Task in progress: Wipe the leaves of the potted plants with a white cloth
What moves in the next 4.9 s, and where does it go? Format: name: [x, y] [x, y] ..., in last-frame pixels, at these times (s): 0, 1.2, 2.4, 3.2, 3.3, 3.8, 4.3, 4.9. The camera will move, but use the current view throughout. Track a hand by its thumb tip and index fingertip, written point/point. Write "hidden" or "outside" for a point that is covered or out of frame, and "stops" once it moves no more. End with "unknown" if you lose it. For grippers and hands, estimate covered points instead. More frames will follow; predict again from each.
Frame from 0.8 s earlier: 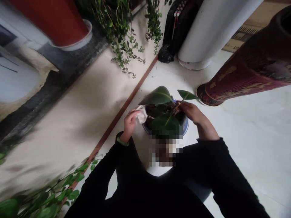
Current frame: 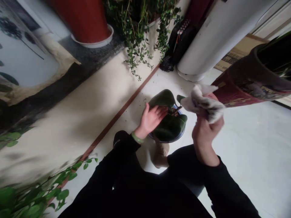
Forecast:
white cloth: [203, 104] [155, 83] [159, 83] [155, 107] [158, 112] [158, 87] [160, 115] [215, 101]
left hand: [145, 100]/[162, 104] [138, 87]/[160, 86] [139, 88]/[157, 85] [136, 90]/[150, 84] [136, 89]/[148, 81] [136, 89]/[149, 82] [134, 86]/[146, 78] [157, 100]/[161, 93]
right hand: [200, 108]/[198, 97] [146, 96]/[151, 79] [152, 96]/[148, 85] [154, 122]/[145, 118] [167, 114]/[157, 116] [138, 98]/[138, 85] [162, 124]/[153, 123] [229, 102]/[230, 94]

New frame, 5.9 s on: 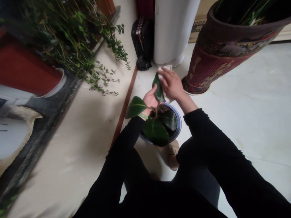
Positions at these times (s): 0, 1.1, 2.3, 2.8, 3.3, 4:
white cloth: [165, 76] [175, 95] [158, 79] [160, 71] [162, 82] [159, 98]
left hand: [154, 83]/[166, 80] [154, 85]/[162, 82] [151, 84]/[164, 80] [151, 80]/[162, 79] [148, 83]/[161, 79] [147, 82]/[161, 83]
right hand: [158, 79]/[156, 74] [170, 76]/[171, 83] [153, 90]/[151, 74] [153, 70]/[152, 68] [149, 95]/[144, 83] [162, 113]/[153, 102]

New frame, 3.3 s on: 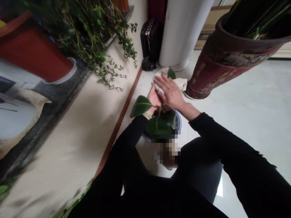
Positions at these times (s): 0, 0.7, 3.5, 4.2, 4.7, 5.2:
white cloth: [169, 81] [165, 96] [130, 99] [129, 108] [119, 104] [150, 117]
left hand: [155, 80]/[168, 79] [155, 80]/[168, 82] [122, 99]/[133, 90] [124, 104]/[132, 92] unknown
right hand: [155, 92]/[151, 81] [166, 111]/[159, 100] [135, 111]/[126, 101] [135, 119]/[126, 109] [123, 116]/[113, 109] [159, 124]/[147, 116]

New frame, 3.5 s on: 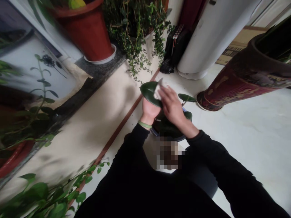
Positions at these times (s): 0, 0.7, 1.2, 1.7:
white cloth: [159, 90] [156, 98] [147, 93] [175, 109]
right hand: [159, 102]/[153, 92] [158, 110]/[153, 99] [148, 105]/[140, 97] [181, 118]/[173, 108]

